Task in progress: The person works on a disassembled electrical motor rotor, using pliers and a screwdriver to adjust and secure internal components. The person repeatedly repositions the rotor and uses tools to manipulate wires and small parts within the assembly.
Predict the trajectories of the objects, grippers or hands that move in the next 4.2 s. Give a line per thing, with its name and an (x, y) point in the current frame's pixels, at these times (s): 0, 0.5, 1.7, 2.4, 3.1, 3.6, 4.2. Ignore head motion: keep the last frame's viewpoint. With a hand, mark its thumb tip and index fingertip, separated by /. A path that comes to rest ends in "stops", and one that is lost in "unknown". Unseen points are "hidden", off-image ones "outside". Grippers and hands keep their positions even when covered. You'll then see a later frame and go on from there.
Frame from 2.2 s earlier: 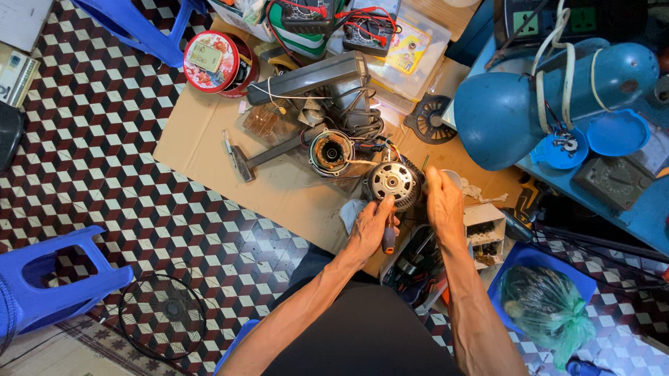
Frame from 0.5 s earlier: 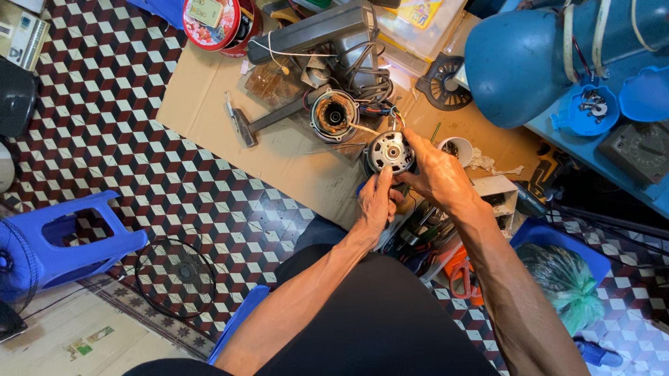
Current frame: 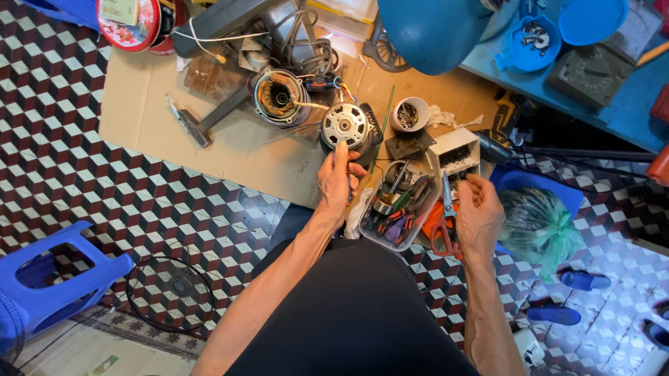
motor with round silver end cap: (345, 126) (343, 131) (340, 107) stops
red-handled long-nose pliers: (402, 204) (402, 204) (390, 125) (364, 108) (365, 124) (367, 108) (393, 134)
left hand: (341, 146)/(357, 156) (341, 149)/(357, 160) (335, 127)/(352, 139) stops
right hand: (463, 183)/(469, 176) (413, 229)/(417, 227) (388, 141)/(382, 116) (383, 123)/(381, 108) (378, 140)/(397, 156) (378, 122)/(390, 139) (396, 148)/(401, 163)

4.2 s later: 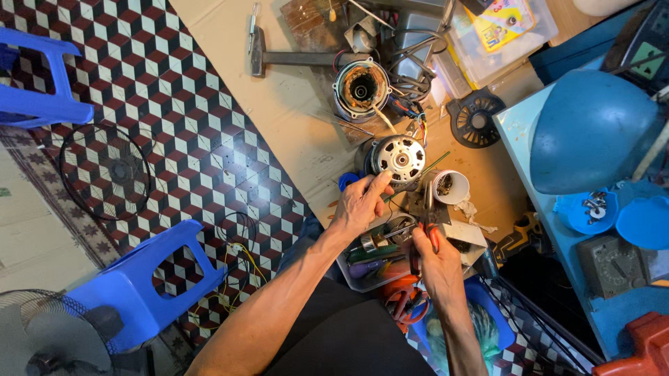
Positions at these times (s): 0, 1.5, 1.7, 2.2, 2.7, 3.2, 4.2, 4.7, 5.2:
motor with round silver end cap: (400, 160) (397, 166) (393, 167) (394, 174) (391, 179) (393, 179) (379, 193) (378, 200) (377, 193)
orange and grey screwdriver: hidden (357, 220) (351, 220) (366, 202) (372, 202) (382, 205) (357, 212) (349, 231) (349, 231)
left hand: (387, 174)/(390, 195) (383, 180)/(379, 196) (378, 180)/(364, 197) (369, 191)/(424, 159) (365, 194)/(413, 164) (367, 197)/(413, 164) (355, 207)/(405, 181) (354, 214)/(402, 184) (354, 210)/(402, 171)
right hand: (418, 231)/(411, 243) (371, 208)/(379, 205) (367, 194)/(365, 199) (368, 201)/(363, 203) (376, 204)/(366, 208) (377, 205)/(401, 201) (362, 219)/(392, 209) (369, 286)/(381, 285) (363, 270)/(377, 279)

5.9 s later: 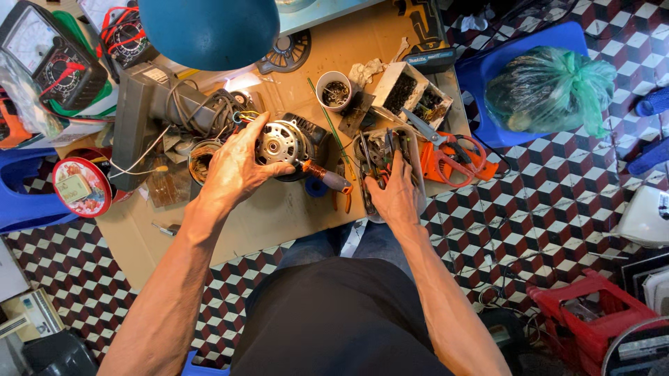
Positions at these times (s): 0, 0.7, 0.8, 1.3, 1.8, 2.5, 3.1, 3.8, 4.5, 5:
red-handled long-nose pliers: (397, 157) (387, 168) (389, 172) stops
purple-handled tool: (405, 197) (405, 197) (405, 197) (405, 197) (405, 197) (403, 196) (401, 189) (387, 189) (383, 201) (380, 210)
right hand: (366, 182)/(402, 148) (378, 182)/(401, 153) (378, 183)/(401, 154) (419, 199)/(419, 193) (399, 217)/(400, 202) (396, 202)/(408, 195) (396, 202)/(405, 201) (383, 197)/(396, 183) (372, 202)/(378, 185) (391, 184)/(393, 179)

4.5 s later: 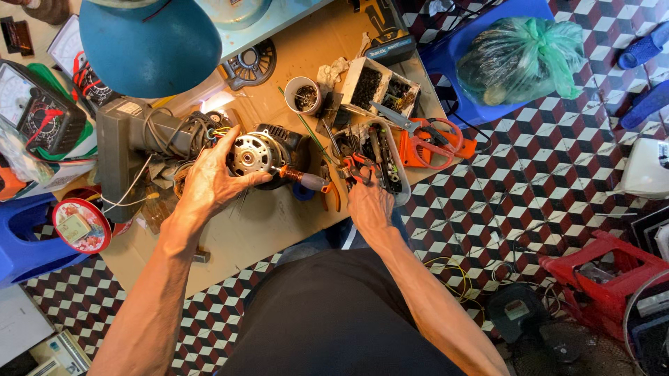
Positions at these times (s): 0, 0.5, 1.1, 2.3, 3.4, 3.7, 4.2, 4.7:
motor with round silver end cap: (253, 156) (253, 156) (253, 158) (251, 152) (249, 138) (246, 131) (239, 123) (239, 123)
red-handled long-nose pliers: (356, 164) (364, 163) (347, 168) (325, 174) (352, 130) (364, 112) (373, 83) (387, 90)
purple-handled tool: (368, 191) (367, 200) hidden hidden (367, 180) (368, 170) (390, 140) (411, 128)
green-handled tool: hidden hidden hidden (356, 156) (379, 161) (385, 163) (401, 134) (419, 138)
left hand: (268, 181)/(234, 127) (269, 179)/(234, 125) (272, 176)/(228, 134) (267, 170)/(222, 129) (268, 150)/(213, 114) (275, 138)/(199, 114) (373, 171)/(351, 166) (362, 140)/(336, 141)
right hand: (355, 193)/(359, 175) (373, 173)/(376, 168) (350, 190)/(366, 165) (346, 166)/(374, 150) (364, 157)/(375, 144) (368, 142)/(377, 133) (389, 105)/(390, 102) (403, 92)/(398, 91)

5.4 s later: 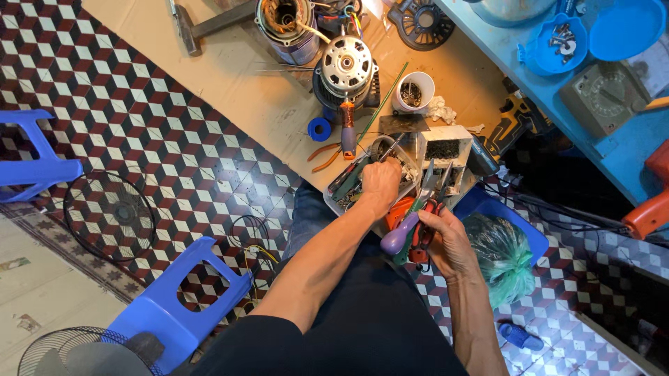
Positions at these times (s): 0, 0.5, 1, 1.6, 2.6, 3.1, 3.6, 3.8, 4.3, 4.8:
red-handled long-nose pliers: (435, 207) (439, 204) (433, 197) (436, 209) (429, 206) (417, 206) (406, 204) (406, 205) (402, 198) (392, 179)
purple-handled tool: (398, 237) (404, 229) (399, 226) (403, 237) (393, 235) (384, 235) (373, 228) (373, 228) (366, 223) (360, 199)
green-handled tool: (403, 251) (409, 245) (405, 244) (408, 256) (400, 255) (395, 254) (387, 245) (387, 243) (381, 235) (376, 211)
left hand: (391, 173)/(391, 169) (365, 177)/(361, 173) (342, 172)/(343, 173) (343, 172)/(341, 170) (365, 198)/(363, 195) (357, 198)/(348, 195) (367, 194)/(358, 190) (374, 206)/(367, 201) (358, 192)/(349, 188) (360, 193)/(354, 186)
right hand: (423, 214)/(420, 205) (430, 207)/(425, 200) (423, 203)/(417, 195) (428, 216)/(423, 208) (421, 213)/(417, 204) (411, 212)/(408, 206) (401, 207)/(398, 203) (399, 207)/(399, 205) (392, 202)/(396, 201) (385, 196)/(386, 183)

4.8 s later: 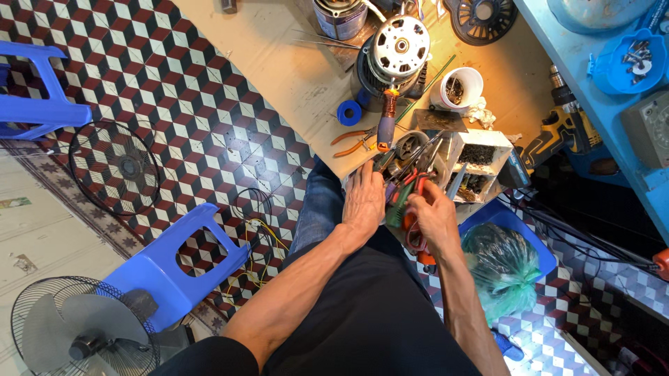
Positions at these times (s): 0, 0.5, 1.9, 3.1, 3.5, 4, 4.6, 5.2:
small blue screwdriver: hidden hidden (429, 171) outside (294, 22) (295, 45) (301, 68) (384, 122)
left hand: (384, 188)/(379, 180) (374, 178)/(374, 175) (425, 183)/(424, 174) outside (274, 13)/(304, 6) (274, 37)/(301, 38) (280, 68)/(296, 73) (330, 48)/(335, 26)
right hand: (411, 196)/(412, 182) (404, 202)/(407, 186) (458, 162)/(441, 160) (336, 51)/(344, 54) (335, 43)/(340, 52) (327, 71)/(322, 74) (375, 86)/(381, 88) (373, 115)/(376, 116)

